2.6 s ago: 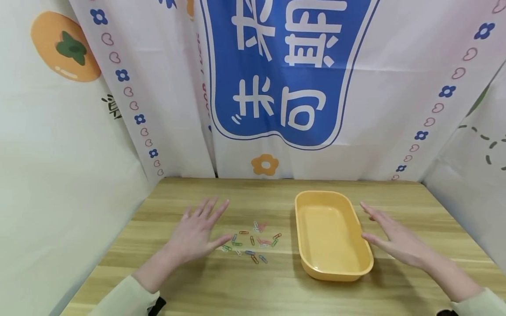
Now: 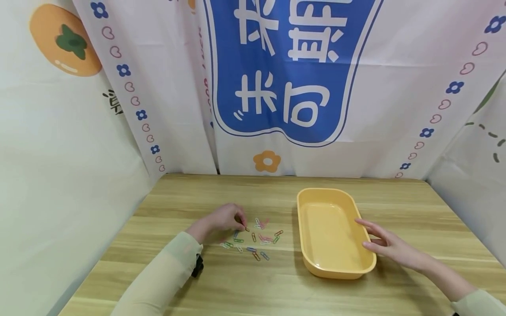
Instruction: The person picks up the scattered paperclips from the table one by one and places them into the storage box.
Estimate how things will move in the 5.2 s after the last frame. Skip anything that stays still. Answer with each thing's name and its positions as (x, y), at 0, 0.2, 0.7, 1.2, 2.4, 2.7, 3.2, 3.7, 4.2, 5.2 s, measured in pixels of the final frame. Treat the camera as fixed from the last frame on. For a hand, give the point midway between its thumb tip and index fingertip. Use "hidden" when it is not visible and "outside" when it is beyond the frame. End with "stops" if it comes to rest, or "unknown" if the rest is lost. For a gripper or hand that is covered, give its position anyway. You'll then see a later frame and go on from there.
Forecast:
red paperclip: (246, 229) (246, 229) (246, 227) (267, 208) (328, 200) (331, 207) (323, 213) stops
left hand: (239, 228) (239, 228) (241, 225) (259, 206) (318, 199) (322, 205) (319, 204) (307, 198) (287, 197) (258, 208)

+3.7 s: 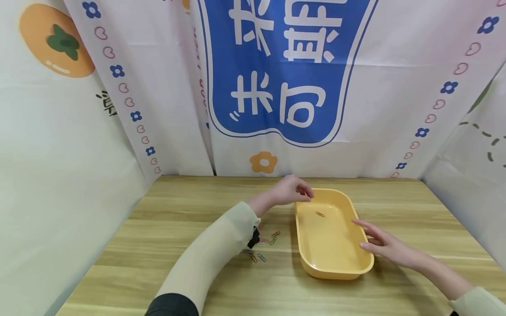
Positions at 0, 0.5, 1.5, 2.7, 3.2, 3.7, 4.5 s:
white paperclip: (254, 223) (254, 223) (254, 223) (256, 224) (256, 224) (254, 220) (282, 194)
left hand: (304, 199) (284, 198) (255, 209) (248, 222) (247, 221) (246, 220) (274, 196)

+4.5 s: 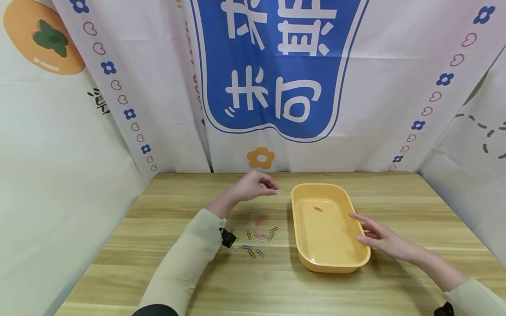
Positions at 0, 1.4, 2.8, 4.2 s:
white paperclip: (278, 190) (322, 200) (316, 210) (316, 210)
left hand: (271, 192) (313, 200) (269, 198) (250, 223)

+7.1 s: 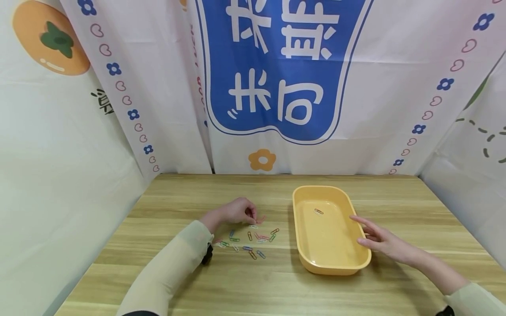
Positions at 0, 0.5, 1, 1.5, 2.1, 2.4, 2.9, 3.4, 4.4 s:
pink paperclip: (258, 222) (258, 222) (259, 221) (270, 199) (299, 184) (311, 181) (324, 194) (327, 205) (328, 215)
left hand: (249, 222) (250, 222) (250, 219) (262, 199) (290, 186) (302, 183) (314, 195) (319, 204) (300, 198)

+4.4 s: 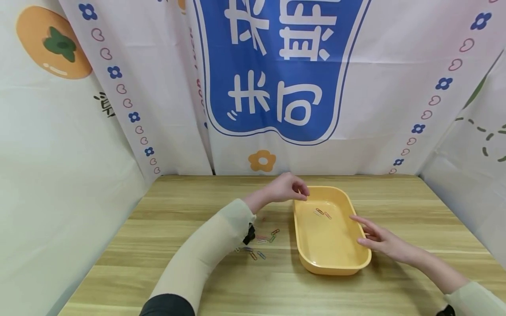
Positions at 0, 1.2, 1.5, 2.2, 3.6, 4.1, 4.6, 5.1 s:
pink paperclip: (263, 219) (263, 219) (263, 219) (265, 219) (265, 219) (273, 201) (285, 196) (304, 189)
left hand: (300, 198) (257, 218) (259, 220) (259, 220) (258, 219) (266, 202) (277, 196) (295, 189)

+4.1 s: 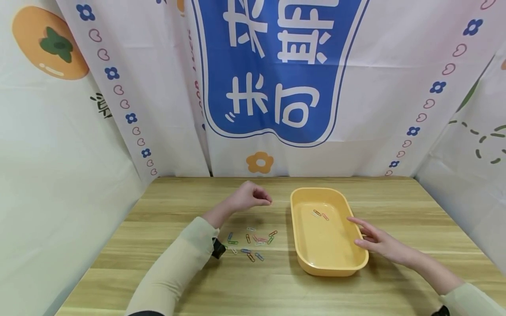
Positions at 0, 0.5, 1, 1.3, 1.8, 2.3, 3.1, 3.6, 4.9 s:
pink paperclip: (271, 203) (283, 197) (302, 190) (310, 188) (314, 199) (312, 202) (302, 214) stops
left hand: (264, 203) (275, 197) (293, 191) (301, 188) (305, 198) (305, 200) (289, 199) (268, 207) (245, 229)

